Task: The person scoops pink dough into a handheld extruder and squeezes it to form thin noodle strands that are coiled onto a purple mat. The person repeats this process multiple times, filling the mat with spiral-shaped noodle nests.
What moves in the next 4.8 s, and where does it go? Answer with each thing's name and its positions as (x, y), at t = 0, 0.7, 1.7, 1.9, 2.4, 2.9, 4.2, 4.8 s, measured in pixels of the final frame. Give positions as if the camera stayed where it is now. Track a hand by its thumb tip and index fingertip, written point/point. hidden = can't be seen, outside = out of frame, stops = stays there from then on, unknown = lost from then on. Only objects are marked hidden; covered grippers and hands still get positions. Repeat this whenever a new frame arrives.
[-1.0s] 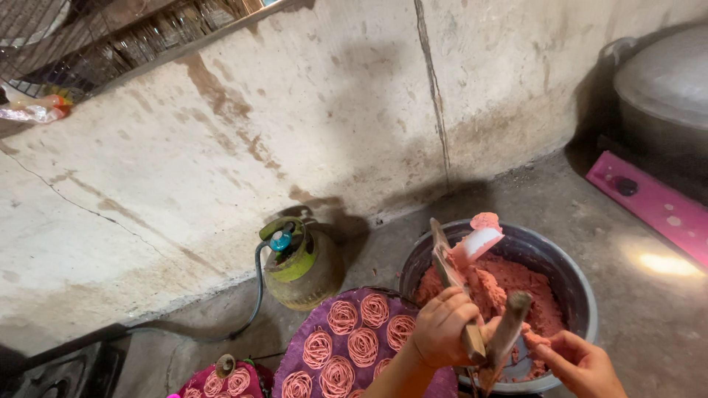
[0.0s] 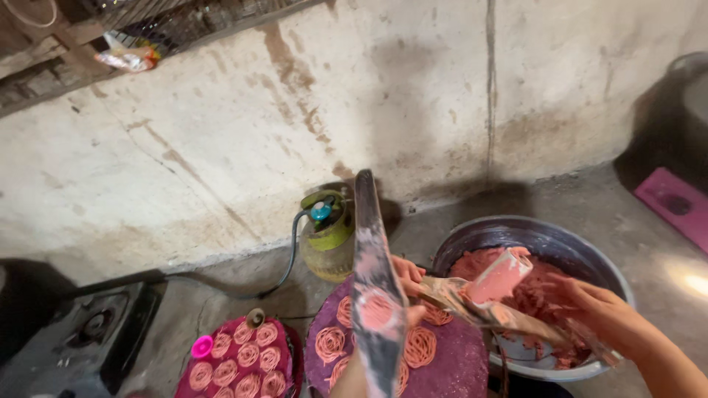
wooden noodle press: (426, 298) (452, 352) (498, 380) (495, 369) (491, 370) (498, 387) (512, 388) (491, 367)
left hand: (433, 304)/(417, 286) (431, 373)/(421, 315) (383, 329)/(400, 263) (362, 276)/(396, 278) (345, 284)/(372, 302) (339, 293)/(364, 318) (449, 397)/outside (337, 264)/(388, 244)
right hand: (552, 291)/(548, 276) outside/(492, 306) outside outside outside outside outside outside

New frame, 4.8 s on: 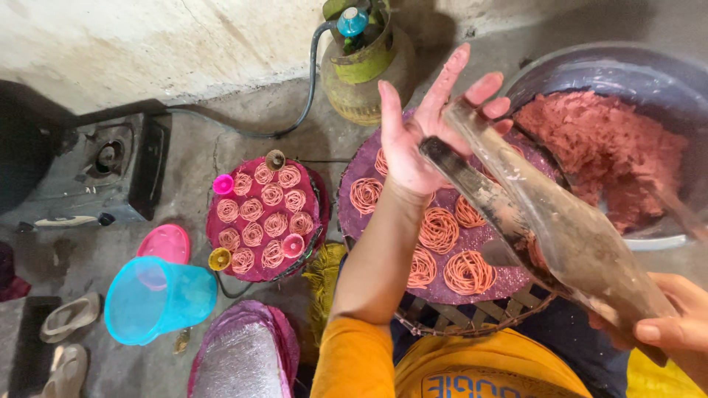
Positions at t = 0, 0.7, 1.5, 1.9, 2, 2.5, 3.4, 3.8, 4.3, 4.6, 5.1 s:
wooden noodle press: (559, 230) (574, 222) (543, 221) (558, 243) (558, 237) (589, 226) (559, 178) (566, 169) (579, 171) (539, 165) (564, 198)
left hand: (384, 94)/(464, 67) (413, 99)/(463, 76) (362, 97)/(410, 74) (433, 129)/(496, 128) (532, 183)/(543, 190) (518, 245)/(530, 232) (426, 62)/(477, 43) (418, 53)/(468, 32) (422, 50)/(471, 33) (379, 47)/(427, 24) (427, 80)/(485, 63)
right hand: (654, 331)/(614, 308) (651, 300)/(632, 276) (615, 306)/(599, 258) (634, 336)/(615, 297) (636, 325)/(616, 293) (638, 306)/(626, 285) (609, 210)/(601, 236) (621, 213)/(618, 226) (638, 222)/(633, 205) (589, 216)/(591, 191) (620, 246)/(610, 238)

